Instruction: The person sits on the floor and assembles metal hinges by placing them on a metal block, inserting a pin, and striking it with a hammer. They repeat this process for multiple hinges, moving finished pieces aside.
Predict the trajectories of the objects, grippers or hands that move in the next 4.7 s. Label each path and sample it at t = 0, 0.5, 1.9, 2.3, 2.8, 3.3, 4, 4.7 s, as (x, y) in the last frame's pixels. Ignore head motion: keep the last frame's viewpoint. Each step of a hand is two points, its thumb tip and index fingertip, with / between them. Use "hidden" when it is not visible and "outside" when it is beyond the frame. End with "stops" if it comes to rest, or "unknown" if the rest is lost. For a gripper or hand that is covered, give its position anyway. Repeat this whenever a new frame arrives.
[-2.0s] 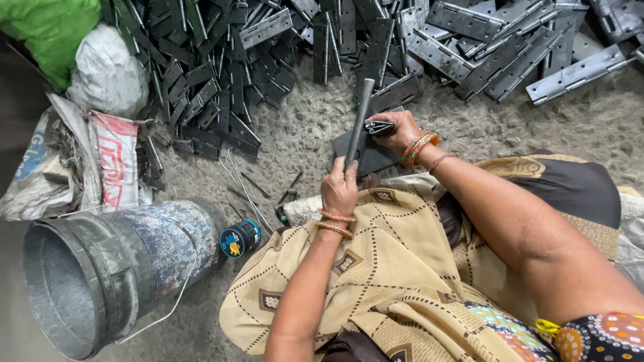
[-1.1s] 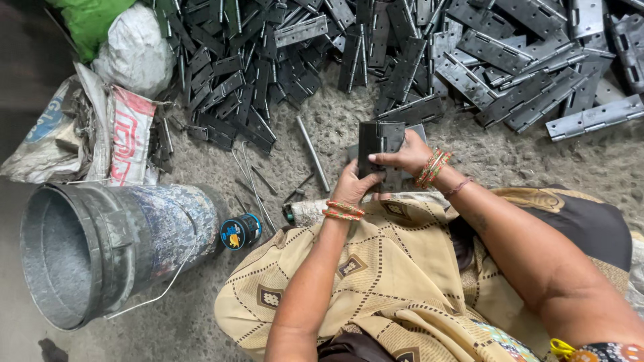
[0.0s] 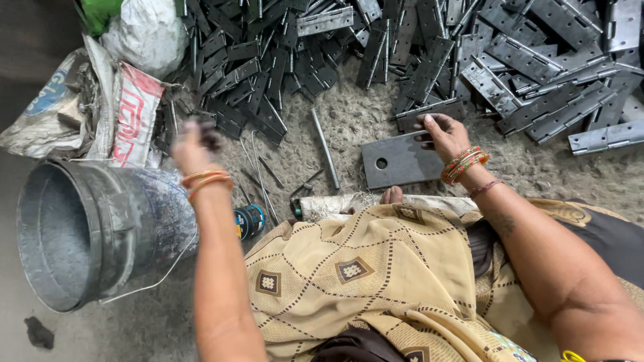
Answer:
narrow folded metal hinge: hidden hidden (376, 149) (409, 128) (415, 122) (393, 129) (369, 138) (461, 123)
left hand: (189, 125)/(196, 125) (368, 79)/(348, 64) (374, 170)/(366, 164) (406, 152)/(400, 142) (412, 146)/(407, 138) (389, 172)/(392, 163) (373, 155)/(361, 149) (357, 148)/(350, 146)
right hand: (427, 118)/(419, 119) (430, 113)/(423, 112) (403, 148)/(405, 146) (412, 120)/(406, 119) (423, 117)/(408, 116) (388, 175)/(404, 132) (440, 109)/(443, 102) (447, 125)/(469, 111)

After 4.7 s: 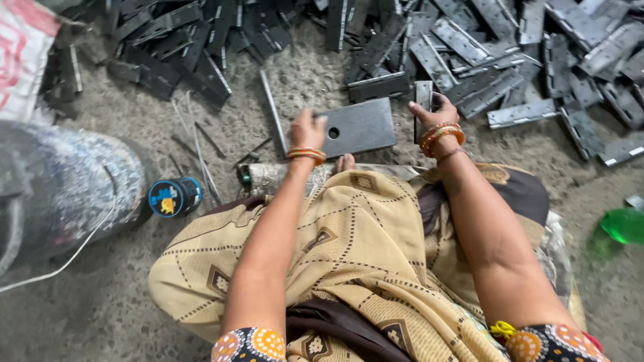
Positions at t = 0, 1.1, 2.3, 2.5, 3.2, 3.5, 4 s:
steel rod used as hammer: (273, 111) (309, 56) (340, 58) (247, 8) (363, 75) (361, 99) (364, 101)
narrow folded metal hinge: (423, 106) (409, 105) (384, 116) (380, 111) (377, 105) (378, 109) (381, 114)
left hand: (324, 116)/(317, 113) (317, 82)/(314, 90) (331, 94)/(327, 100) (315, 95)/(312, 84) (350, 110)/(338, 116) (348, 124)/(341, 123) (353, 124)/(340, 132)
right hand: (411, 105)/(430, 95) (409, 115)/(416, 110) (390, 123)/(394, 110) (383, 124)/(388, 112) (385, 127)/(388, 122) (387, 128)/(390, 121) (380, 135)/(398, 113)

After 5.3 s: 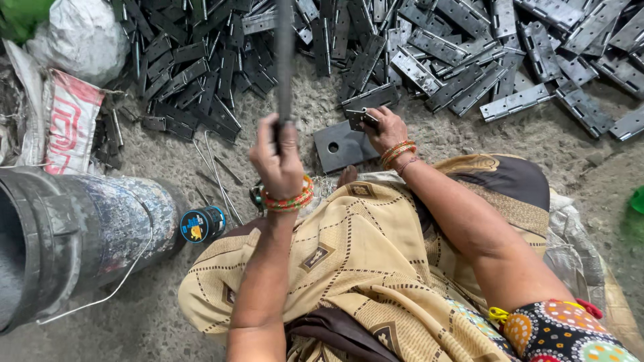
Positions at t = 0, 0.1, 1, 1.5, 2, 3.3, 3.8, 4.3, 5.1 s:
steel rod used as hammer: (285, 65) (104, 74) (75, 114) (343, 111) (349, 87) (280, 128) stops
long folded metal hinge: (365, 62) (365, 62) (365, 62) (365, 62) (365, 62) (365, 62) (365, 62) (365, 62) (358, 80)
left hand: (289, 122)/(291, 118) (224, 135)/(232, 119) (174, 139)/(182, 107) (335, 140)/(331, 143) (340, 129)/(332, 119) (354, 143)/(348, 135) outside (321, 104)/(317, 99) (345, 104)/(338, 97)
right hand: (362, 124)/(366, 111) (360, 122)/(364, 110) (363, 124)/(363, 110) (364, 131)/(364, 115) (365, 126)/(365, 112) (359, 130)/(361, 129) (422, 71)/(415, 74) (428, 75)/(422, 72) (414, 80)/(411, 75)

